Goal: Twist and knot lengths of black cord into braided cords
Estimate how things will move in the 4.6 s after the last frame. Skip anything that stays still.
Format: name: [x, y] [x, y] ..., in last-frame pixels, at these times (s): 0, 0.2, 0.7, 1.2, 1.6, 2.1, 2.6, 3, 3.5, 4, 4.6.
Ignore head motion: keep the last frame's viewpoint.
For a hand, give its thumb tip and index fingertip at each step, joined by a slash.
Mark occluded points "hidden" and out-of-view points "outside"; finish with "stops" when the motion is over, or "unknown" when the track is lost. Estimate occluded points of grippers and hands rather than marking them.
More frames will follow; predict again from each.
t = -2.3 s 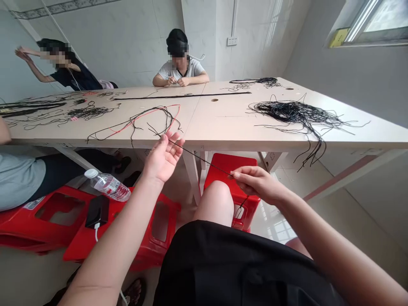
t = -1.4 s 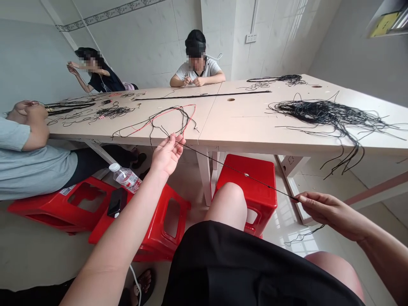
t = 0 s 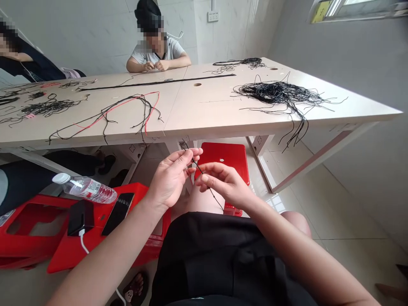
thin black two-strand cord: [212, 192] [215, 195] [204, 177] [222, 150] [212, 120] [206, 138] [201, 143] [198, 144] [206, 151] [214, 182] [216, 188]
left hand: [192, 150]/[196, 151] [197, 153]/[200, 157] [147, 138]/[153, 141] [151, 137]/[138, 125] [197, 114]/[199, 119] [162, 134]/[169, 134] [142, 141]/[149, 139] [133, 141]/[143, 141] [134, 158]/[139, 148] [168, 186]/[171, 173] [213, 189]/[214, 189]
right hand: [201, 176]/[199, 175] [195, 161]/[194, 171] [211, 182]/[210, 189] [226, 147]/[232, 153] [218, 122]/[222, 131] [246, 139]/[249, 146] [252, 144]/[260, 153] [255, 145]/[259, 152] [263, 148]/[267, 156] [223, 174]/[230, 179] [219, 185]/[223, 190]

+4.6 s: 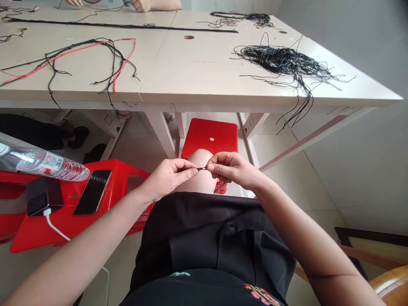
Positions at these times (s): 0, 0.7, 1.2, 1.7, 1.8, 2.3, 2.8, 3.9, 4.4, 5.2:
thin black two-strand cord: [203, 169] [206, 177] [208, 184] [193, 193] [192, 192] [201, 192] [200, 192] [190, 196] [208, 196] [223, 180]
left hand: [199, 170]/[201, 171] [192, 174]/[189, 178] [188, 187]/[185, 192] [188, 194]/[186, 199] [187, 192]/[185, 197] [184, 191]/[181, 196] [188, 191]/[185, 194] [188, 197]/[186, 200] [202, 194]/[198, 199] [205, 178]/[203, 183]
right hand: [207, 167]/[210, 172] [222, 179]/[227, 183] [247, 171]/[243, 170] [197, 201]/[195, 198] [195, 198]/[193, 196] [210, 204]/[210, 204] [213, 194]/[210, 191] [189, 203]/[187, 199] [213, 196]/[215, 205] [242, 178]/[240, 172]

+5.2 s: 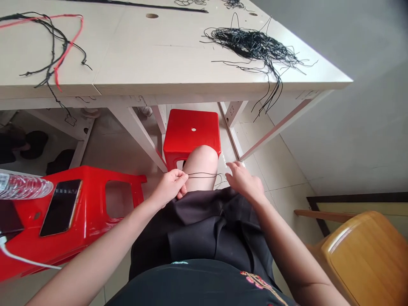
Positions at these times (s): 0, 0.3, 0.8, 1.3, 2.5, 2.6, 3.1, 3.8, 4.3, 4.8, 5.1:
thin black two-strand cord: [205, 175] [190, 178] [199, 162] [199, 157] [192, 153] [193, 153] [191, 155] [186, 156] stops
left hand: [188, 175]/[186, 180] [189, 177]/[187, 182] [195, 163]/[193, 166] [194, 159]/[190, 161] [187, 154]/[184, 156] [188, 154]/[184, 157] [185, 157]/[183, 158] [178, 153]/[178, 160] [178, 155]/[178, 161] stops
right hand: [224, 169]/[222, 164] [194, 164]/[202, 148] [203, 139]/[213, 129] [195, 130]/[206, 121] [186, 127]/[197, 126] [187, 127]/[197, 127] [185, 129]/[195, 128] [182, 128]/[193, 128] [181, 129]/[191, 130] stops

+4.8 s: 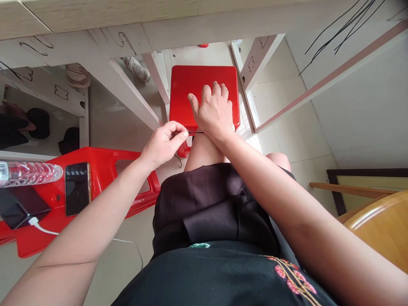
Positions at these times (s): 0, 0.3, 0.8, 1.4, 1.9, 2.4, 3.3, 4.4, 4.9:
thin black two-strand cord: [198, 133] [199, 134] [198, 134] [198, 134] [197, 135] [198, 135] [197, 135] [201, 131] [212, 131]
left hand: [187, 134]/[186, 137] [189, 135]/[188, 137] [188, 132]/[188, 141] [186, 134]/[187, 141] [187, 136]/[185, 140] [189, 139]/[188, 139] [187, 138]/[186, 139] [203, 135]/[205, 134] [204, 132]/[202, 135]
right hand: [188, 90]/[201, 94] [189, 91]/[200, 95] [189, 92]/[200, 96] [188, 91]/[199, 98] [187, 92]/[199, 100] [187, 92]/[199, 101] [189, 94]/[196, 105] [197, 79]/[196, 92] [234, 75]/[216, 89]

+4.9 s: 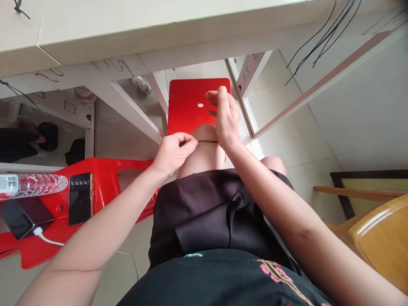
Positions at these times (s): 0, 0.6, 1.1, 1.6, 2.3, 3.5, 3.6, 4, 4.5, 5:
thin black two-strand cord: [205, 141] [221, 141] [223, 140] [221, 140] [223, 147] [216, 151] [215, 152] [220, 163] [219, 161] [213, 155]
left hand: [198, 142]/[196, 145] [216, 147]/[211, 152] [217, 148]/[212, 154] [213, 142]/[206, 153] [226, 156]/[222, 163] [218, 155]/[210, 162] [217, 154]/[212, 161] [209, 169]/[207, 162] [220, 164]/[225, 170] [217, 156]/[211, 159]
right hand: [221, 91]/[207, 103] [218, 142]/[216, 151] [219, 142]/[217, 153] [224, 147]/[225, 157] [222, 150]/[222, 157] [214, 160]/[215, 168] [215, 160]/[217, 168] [230, 155]/[234, 164] [223, 160]/[224, 172] [213, 167]/[210, 175]

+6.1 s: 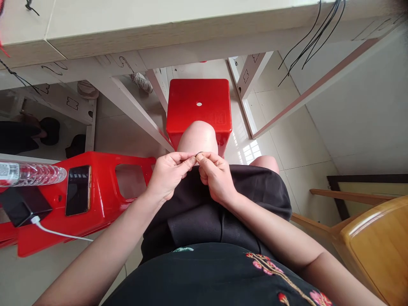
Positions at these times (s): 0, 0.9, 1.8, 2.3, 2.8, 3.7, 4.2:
thin black two-strand cord: [198, 154] [211, 177] [183, 199] [201, 183] [199, 177] [199, 175] [187, 161]
left hand: [202, 157]/[198, 157] [180, 181]/[179, 189] [181, 204]/[180, 208] [177, 182]/[174, 188] [180, 176]/[176, 180] [183, 172]/[180, 178] [184, 164]/[182, 167]

